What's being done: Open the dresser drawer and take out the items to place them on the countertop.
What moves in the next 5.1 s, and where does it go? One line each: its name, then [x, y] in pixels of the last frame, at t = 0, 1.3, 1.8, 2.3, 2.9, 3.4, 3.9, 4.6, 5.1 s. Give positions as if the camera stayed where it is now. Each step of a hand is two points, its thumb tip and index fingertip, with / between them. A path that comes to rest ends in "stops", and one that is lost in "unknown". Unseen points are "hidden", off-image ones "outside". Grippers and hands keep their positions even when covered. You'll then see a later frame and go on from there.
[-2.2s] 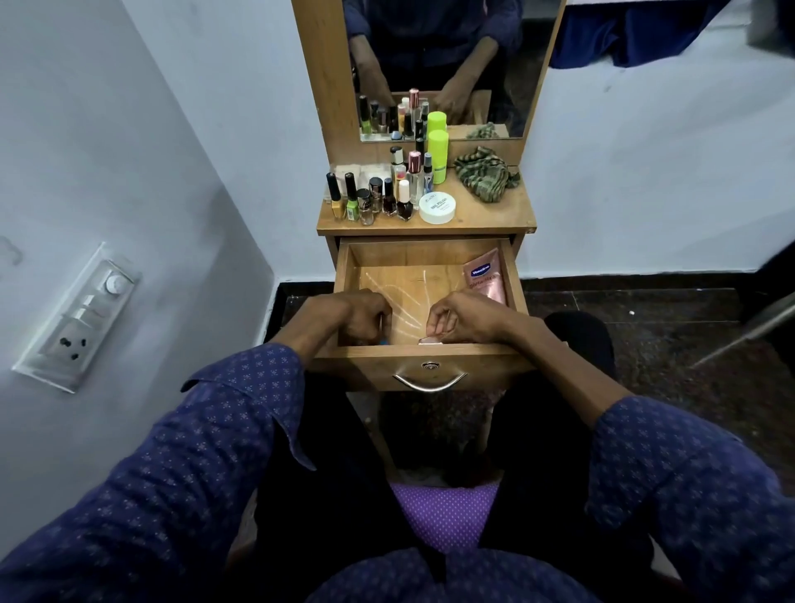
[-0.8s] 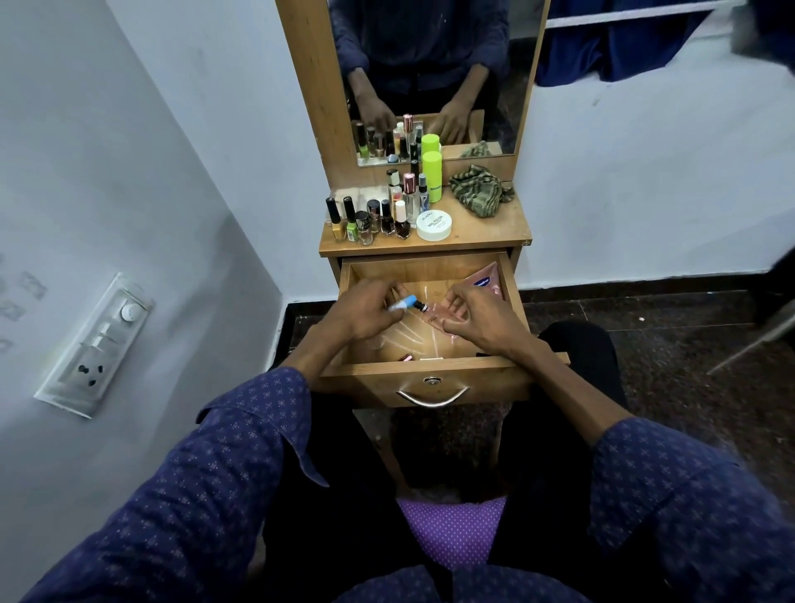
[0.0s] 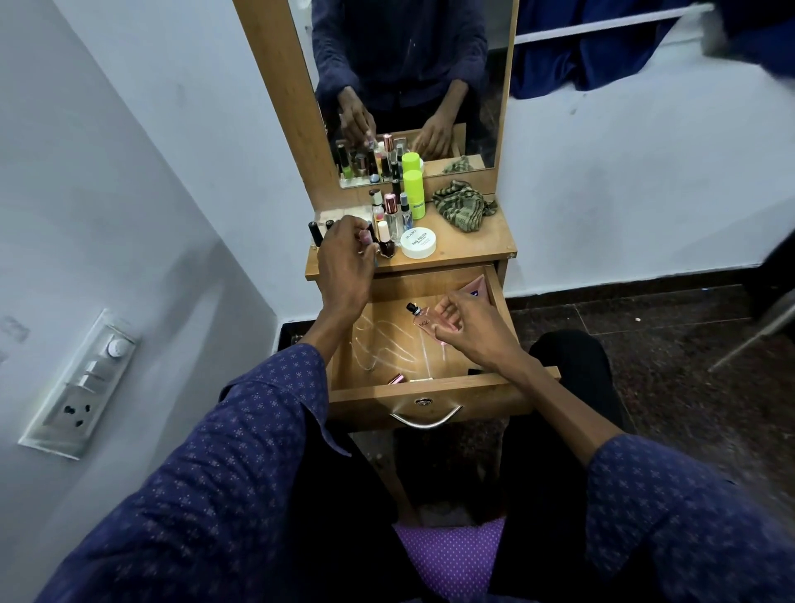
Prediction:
pink glass perfume bottle: [430, 320] [427, 336] [427, 339] [432, 333] [440, 327] [442, 315] [442, 277] [424, 212] [425, 211]
metallic pink perfume cap: [397, 379] [397, 379] [398, 379] [397, 316] [415, 320] [421, 301] [437, 249] [424, 190] [424, 190]
left hand: [373, 247]/[368, 232] [396, 367]/[388, 361] [395, 379]/[394, 375] [396, 328]/[394, 316] [405, 326]/[409, 319] [420, 298]/[417, 292] [419, 277]/[414, 245] [397, 320]/[407, 311] [380, 372]/[384, 377]
right hand: [429, 327]/[438, 318] [427, 344]/[435, 332] [428, 346]/[434, 336] [432, 341]/[440, 331] [435, 336]/[440, 323] [430, 321]/[445, 312] [447, 275]/[455, 270] [432, 222]/[441, 213] [473, 367]/[463, 369]

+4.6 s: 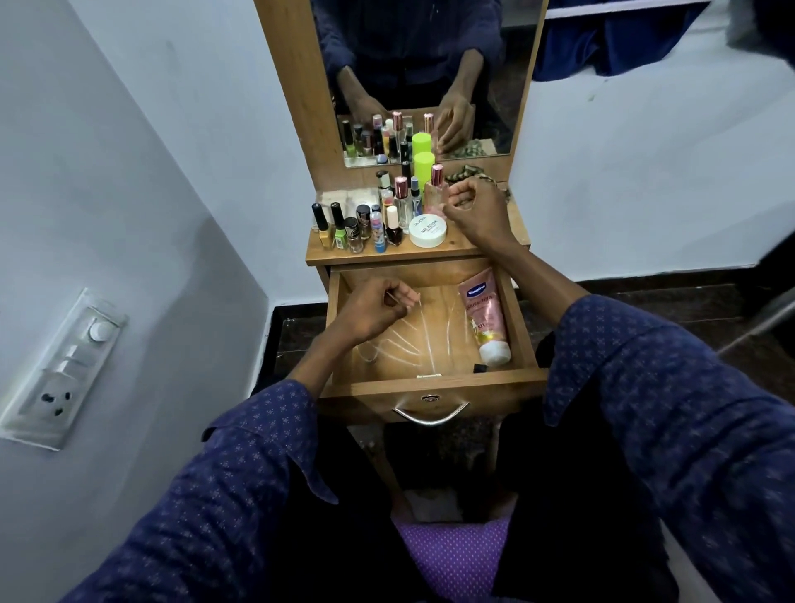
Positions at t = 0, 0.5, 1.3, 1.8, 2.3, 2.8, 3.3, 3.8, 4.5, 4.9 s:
red and pink lip balm tube: hidden hidden [387, 367] [407, 310] [407, 238] [410, 221] [408, 225] stops
small black-capped glass vial: [479, 369] hidden hidden [463, 361] [460, 240] [453, 224] stops
pink Vaseline lotion tube: [484, 316] [484, 316] [484, 316] [484, 316] [484, 316] [484, 316] [484, 316] [486, 310] [465, 318] [478, 278]
left hand: [403, 311]/[413, 303] [383, 365]/[387, 370] [367, 372]/[381, 371] [396, 312]/[407, 302] [410, 246]/[405, 235] [408, 234]/[410, 210] [428, 234]/[425, 224] [493, 358]/[490, 373] [420, 332]/[406, 349] [450, 298]/[449, 306]
right hand: [443, 209]/[453, 200] [481, 363]/[471, 364] [487, 356]/[475, 364] [478, 359]/[464, 363] [464, 240]/[467, 224] [456, 227]/[457, 211] [473, 238]/[486, 230] [478, 310]/[483, 291] [460, 338]/[480, 303] [454, 292]/[482, 261]

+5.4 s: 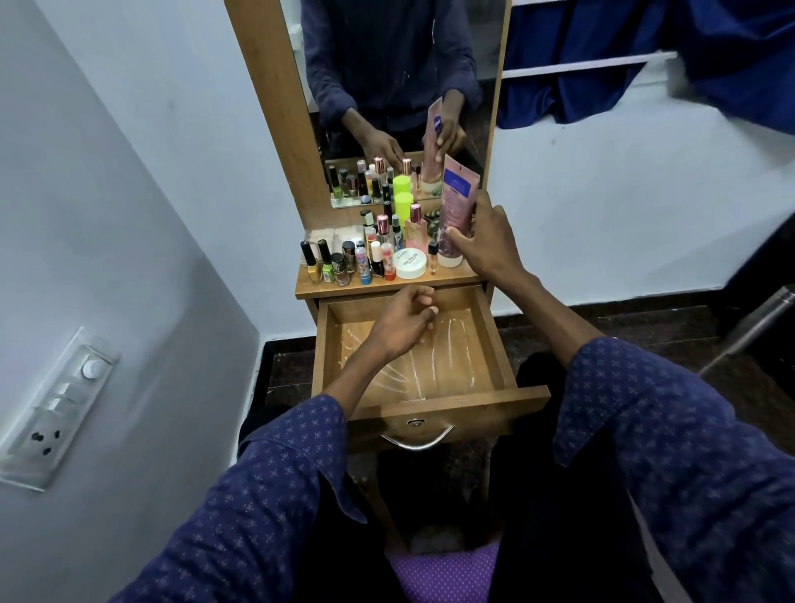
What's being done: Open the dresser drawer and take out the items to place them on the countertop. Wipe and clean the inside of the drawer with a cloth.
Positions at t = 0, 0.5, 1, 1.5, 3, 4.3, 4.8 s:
pink Vaseline lotion tube: [456, 209] [441, 206] stops
green checked cloth: [434, 224] [434, 224] [462, 227] [500, 239] [420, 345] [338, 349] [361, 324]
left hand: [431, 309]/[433, 293] [431, 302]/[424, 274] [426, 313]/[422, 288] [424, 328]/[426, 309] [343, 360]/[331, 324] [332, 372]/[329, 323] [330, 366]/[322, 324]
right hand: [442, 231]/[464, 197] [432, 232]/[449, 200] [462, 248]/[450, 224] [504, 251]/[505, 244] [434, 338]/[429, 323] [355, 358]/[349, 342] [388, 324]/[386, 323]

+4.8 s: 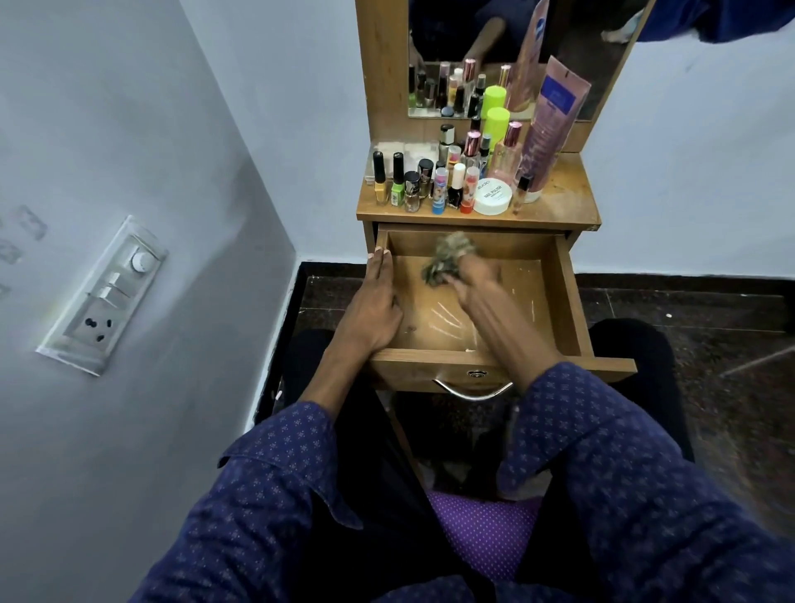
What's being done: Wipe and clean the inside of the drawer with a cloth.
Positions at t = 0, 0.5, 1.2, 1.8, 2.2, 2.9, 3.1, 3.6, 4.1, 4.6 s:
green checked cloth: [447, 257] [438, 245] [508, 248] [388, 248] [388, 253] [393, 304] [387, 260] [373, 321] [375, 311] [383, 245]
left hand: [387, 298]/[383, 251] [395, 308]/[382, 253] [394, 299]/[380, 252] [388, 302]/[383, 252] [376, 280]/[385, 260] [355, 245]/[389, 270] [357, 242]/[378, 260] [316, 244]/[353, 259] [338, 238]/[352, 250] [364, 245]/[373, 239]
right hand: [454, 262]/[450, 261] [435, 251]/[432, 255] [508, 245]/[514, 241] [395, 234]/[384, 240] [389, 238]/[381, 246] [386, 284]/[380, 288] [385, 242]/[375, 258] [376, 329]/[374, 318] [385, 324]/[385, 322] [379, 253]/[369, 264]

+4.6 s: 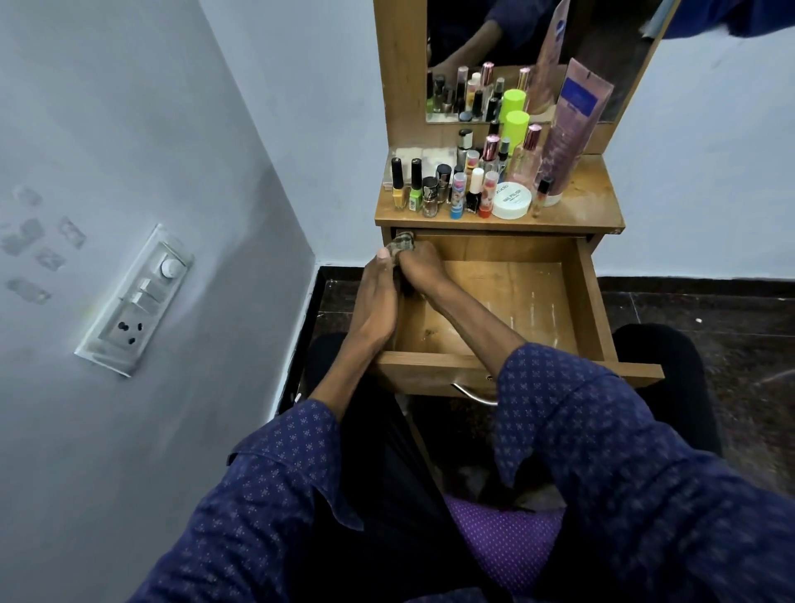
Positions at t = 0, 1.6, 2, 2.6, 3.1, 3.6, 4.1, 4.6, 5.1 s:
green checked cloth: [401, 250] [548, 258] [544, 256] [530, 264] [443, 319] [441, 319] [468, 274] [496, 278] [514, 280]
left hand: [382, 250]/[391, 245] [421, 314]/[404, 263] [428, 323]/[404, 263] [434, 327]/[408, 263] [414, 309]/[404, 262] [409, 309]/[404, 262] [410, 316]/[405, 263] [418, 312]/[406, 263] [421, 313]/[408, 264]
right hand: [397, 258]/[387, 269] [566, 263]/[555, 270] [547, 260]/[556, 252] [538, 246]/[534, 245] [450, 332]/[440, 319] [444, 319]/[434, 301] [480, 284]/[480, 264] [502, 287]/[507, 265] [528, 286]/[531, 276]

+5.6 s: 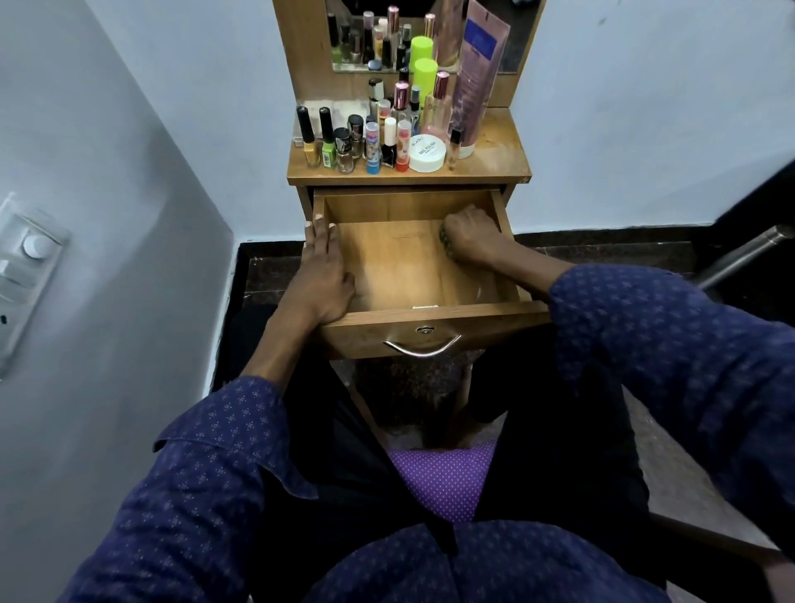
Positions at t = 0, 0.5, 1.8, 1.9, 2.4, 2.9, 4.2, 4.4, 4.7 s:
green checked cloth: [447, 237] [478, 291] [357, 298] [370, 298] [357, 300] [480, 297] [463, 285] [503, 285] [485, 216]
left hand: [346, 273]/[328, 226] [343, 275]/[326, 225] [344, 243]/[324, 221] [346, 244]/[326, 221] [350, 240]/[325, 223] [382, 252]/[356, 220] [406, 256]/[382, 232] [437, 259]/[408, 234] [442, 263]/[410, 233]
right hand: [458, 237]/[459, 236] [463, 280]/[476, 282] [351, 310]/[346, 314] [374, 310]/[358, 314] [350, 304]/[338, 304] [471, 294]/[477, 309] [468, 270]/[465, 284] [521, 298]/[501, 278] [493, 231]/[488, 207]

